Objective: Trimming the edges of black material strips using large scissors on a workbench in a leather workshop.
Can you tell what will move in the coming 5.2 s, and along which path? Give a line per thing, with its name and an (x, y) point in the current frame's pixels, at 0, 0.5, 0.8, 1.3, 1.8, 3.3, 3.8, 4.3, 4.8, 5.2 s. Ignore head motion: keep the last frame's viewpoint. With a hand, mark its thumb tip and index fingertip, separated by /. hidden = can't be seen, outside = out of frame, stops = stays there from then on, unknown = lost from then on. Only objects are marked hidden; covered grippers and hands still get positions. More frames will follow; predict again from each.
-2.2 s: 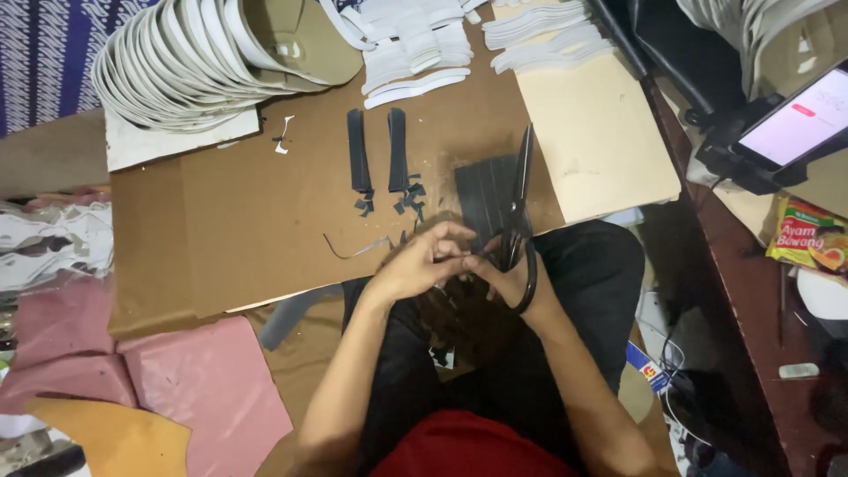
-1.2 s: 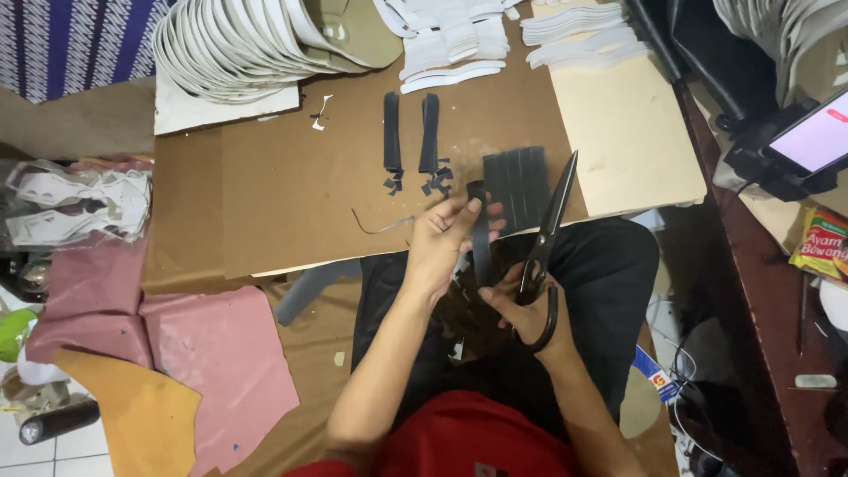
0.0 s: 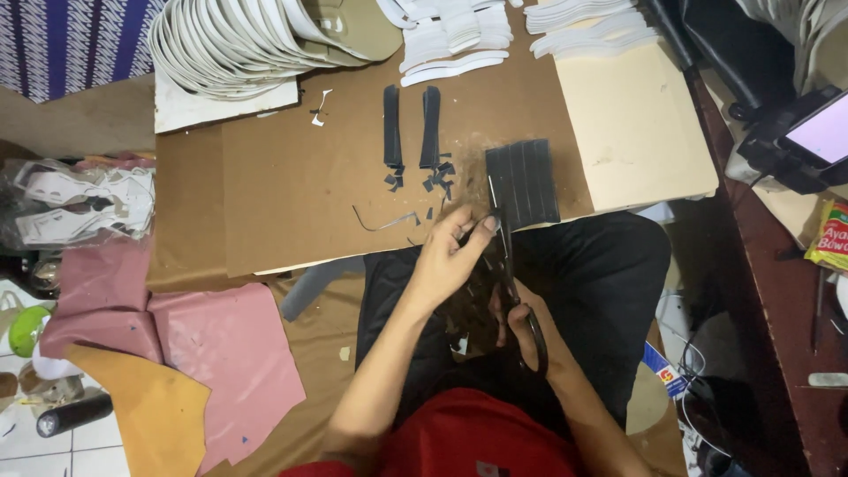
large black scissors: (507, 269) (509, 272) (507, 276) (502, 280) (535, 244) (491, 272) (491, 270) (492, 273) (549, 234) (521, 248)
black leather strip: (482, 228) (473, 232) (468, 235) (465, 242) (467, 246) (416, 220) (416, 219) (417, 218) (454, 243) (464, 238)
left hand: (493, 221)/(489, 235) (490, 229)/(491, 236) (486, 234)/(489, 240) (482, 250)/(482, 252) (473, 221)/(485, 195) (463, 216)/(452, 213) (462, 220)/(451, 215) (461, 218)/(452, 216) (491, 244)/(491, 261) (470, 231)/(467, 231)
right hand: (521, 309)/(489, 315) (522, 313)/(501, 327) (524, 319)/(498, 333) (529, 319)/(500, 335) (512, 282)/(505, 286) (498, 309)/(485, 314) (493, 316)/(490, 321) (482, 308)/(495, 323) (496, 267)/(514, 264) (473, 286)/(490, 279)

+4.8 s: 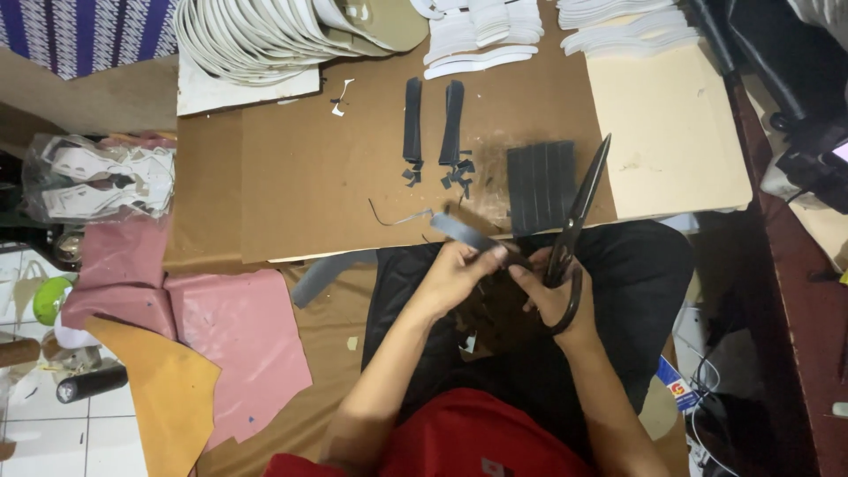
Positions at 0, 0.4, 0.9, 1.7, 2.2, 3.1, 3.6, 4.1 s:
large black scissors: (571, 235) (541, 247) (536, 246) (541, 244) (558, 243) (559, 254) (541, 285) (520, 279)
black leather strip: (473, 238) (483, 234) (443, 177) (456, 104) (454, 120) stops
black leather sheet with marked lines: (542, 187) (542, 187) (542, 187) (542, 187) (542, 187) (563, 185) (525, 161) (526, 174)
left hand: (512, 242)/(511, 259) (490, 228)/(486, 227) (442, 178)/(440, 171) (478, 118)/(447, 112) (545, 189)/(503, 174) (540, 189)/(524, 185) (506, 199)/(502, 156) (504, 223)/(503, 187)
right hand: (514, 266)/(532, 264) (489, 284)/(507, 278) (492, 276)/(507, 277) (500, 275)/(508, 274) (549, 256)/(530, 275) (543, 271)/(529, 284) (532, 314)/(523, 327) (516, 298)/(508, 322)

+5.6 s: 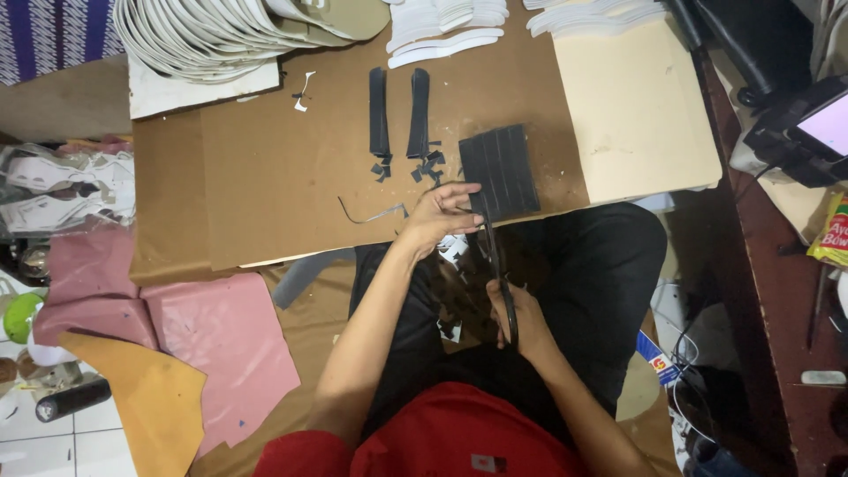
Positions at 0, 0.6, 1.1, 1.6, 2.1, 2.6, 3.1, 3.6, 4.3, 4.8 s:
large black scissors: (497, 265) (500, 263) (496, 260) (499, 261) (497, 255) (499, 237) (496, 233) (496, 224) (501, 235) (497, 251)
black leather sheet with marked lines: (500, 172) (501, 181) (499, 184) (503, 194) (502, 189) (502, 177) (502, 177) (504, 172) stops
black leather strip: hidden hidden hidden hidden hidden hidden hidden hidden (457, 172) (468, 208)
left hand: (483, 223)/(477, 186) (483, 219)/(472, 184) (478, 204)/(467, 171) (480, 213)/(469, 179) (480, 192)/(468, 159) (480, 182)/(469, 145) (480, 174)/(470, 141) (488, 179)/(476, 139) (474, 174)/(471, 166) (486, 211)/(482, 211)
right hand: (488, 276)/(492, 315) (491, 269)/(487, 308) (486, 276)/(489, 313) (490, 260)/(486, 299) (483, 258)/(487, 297) (486, 225)/(483, 267) (481, 220)/(483, 262) (479, 211)/(484, 251) (499, 265)/(477, 260) (503, 299)/(473, 269)

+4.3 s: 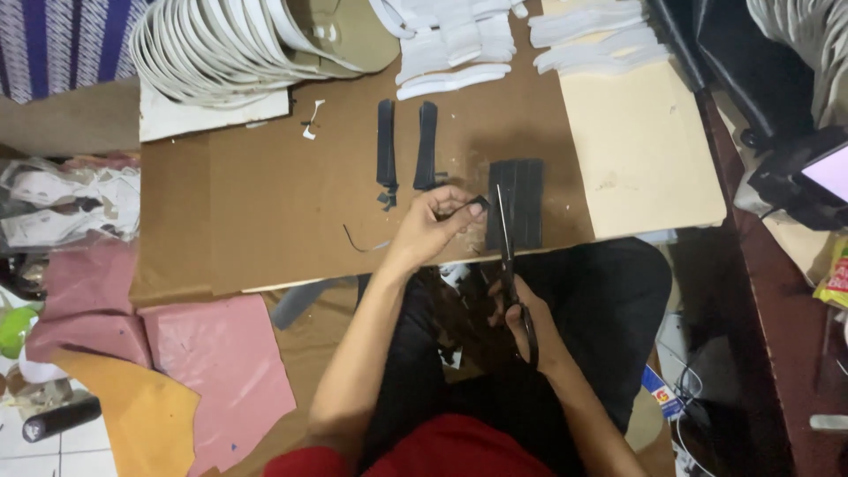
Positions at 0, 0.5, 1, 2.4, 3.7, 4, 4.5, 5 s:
large black scissors: (510, 272) (507, 289) (509, 293) (511, 296) (494, 293) (493, 296) (523, 253) (496, 303)
black leather strip: (466, 207) (479, 246) (482, 253) (469, 235) (451, 213) (455, 214) (476, 246) (450, 236)
left hand: (484, 210)/(481, 201) (497, 250)/(492, 249) (497, 259)/(496, 256) (445, 220)/(446, 212) (478, 240)/(459, 210) (476, 245)/(457, 206) (477, 265)/(483, 245) (453, 235)/(452, 236)
right hand: (509, 305)/(485, 294) (514, 342)/(481, 304) (520, 342)/(478, 311) (539, 318)/(491, 341) (504, 333)/(482, 343) (499, 338)/(487, 352) (481, 295)/(498, 285) (492, 341)/(476, 330)

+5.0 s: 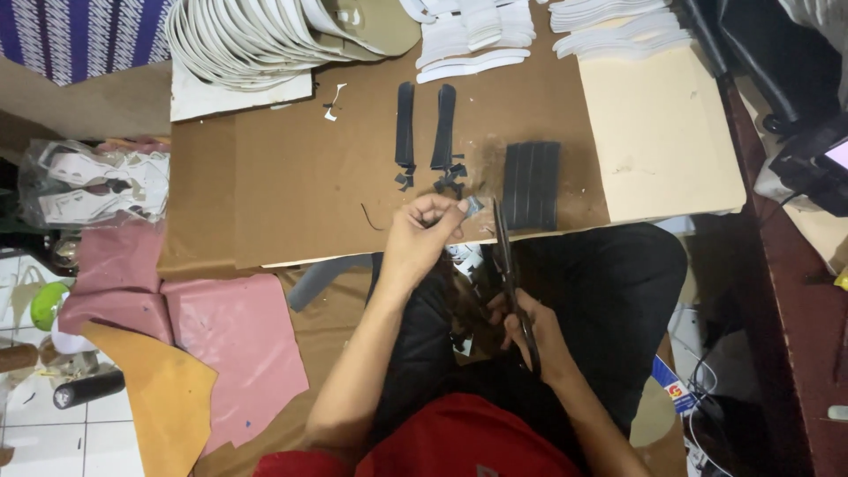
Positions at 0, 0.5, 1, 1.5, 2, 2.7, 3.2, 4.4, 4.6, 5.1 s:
large black scissors: (509, 278) (501, 271) (504, 270) (504, 275) (562, 226) (560, 201) (567, 219) (573, 238) (558, 241) (571, 243)
black leather sheet with marked lines: (531, 187) (531, 187) (531, 187) (531, 187) (531, 187) (531, 187) (531, 187) (531, 187) (531, 184) (521, 140)
black leather strip: (466, 208) (466, 216) (471, 212) (467, 217) (469, 234) (429, 168) (406, 125) stops
left hand: (469, 206)/(468, 208) (481, 215)/(484, 216) (481, 208)/(483, 209) (470, 202)/(471, 211) (447, 220)/(451, 210) (425, 176)/(424, 166) (404, 121)/(394, 119) (525, 195)/(497, 178) (520, 192)/(495, 170) (506, 141)/(500, 159)
right hand: (505, 313)/(489, 306) (504, 311)/(499, 321) (505, 308)/(505, 321) (499, 315)/(503, 324) (495, 244)/(517, 244) (501, 227)/(520, 231) (510, 243)/(518, 252) (535, 253)/(542, 267) (525, 254)/(531, 267) (535, 260)/(539, 273)

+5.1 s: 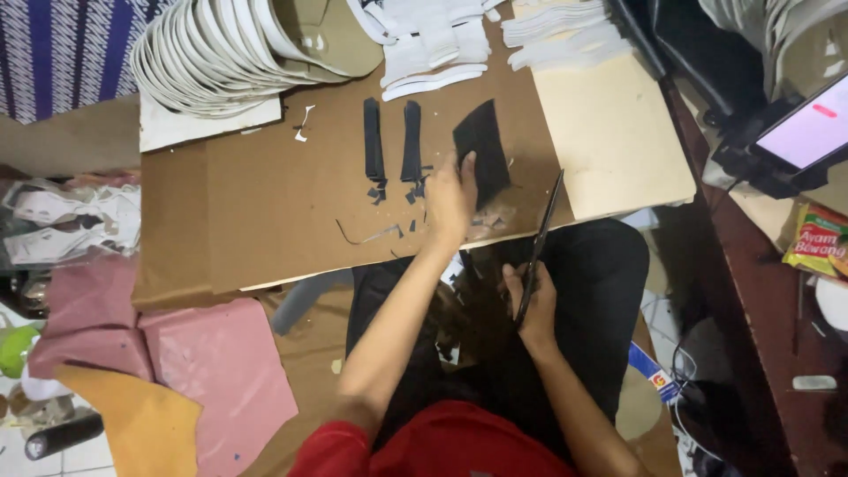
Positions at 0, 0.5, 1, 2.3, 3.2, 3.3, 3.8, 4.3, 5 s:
large black scissors: (539, 246) (501, 261) (488, 271) (484, 268) (487, 264) (486, 264) (490, 260) (488, 259) (490, 249)
black leather sheet with marked lines: (482, 152) (467, 161) (474, 171) (480, 186) (482, 194) stops
left hand: (470, 154)/(466, 172) (467, 194)/(463, 171) (464, 210)/(460, 183) (471, 229)/(466, 200) (471, 229)/(462, 195) (470, 229)/(462, 195) (470, 219)/(458, 184) (469, 222)/(459, 188) (472, 202)/(458, 168)
right hand: (507, 265)/(512, 278) (491, 280)/(492, 298) (488, 295)/(482, 319) (481, 280)/(483, 316) (479, 272)/(483, 311) (478, 275)/(484, 313) (480, 262)/(480, 298) (476, 257)/(480, 296) (477, 235)/(477, 278)

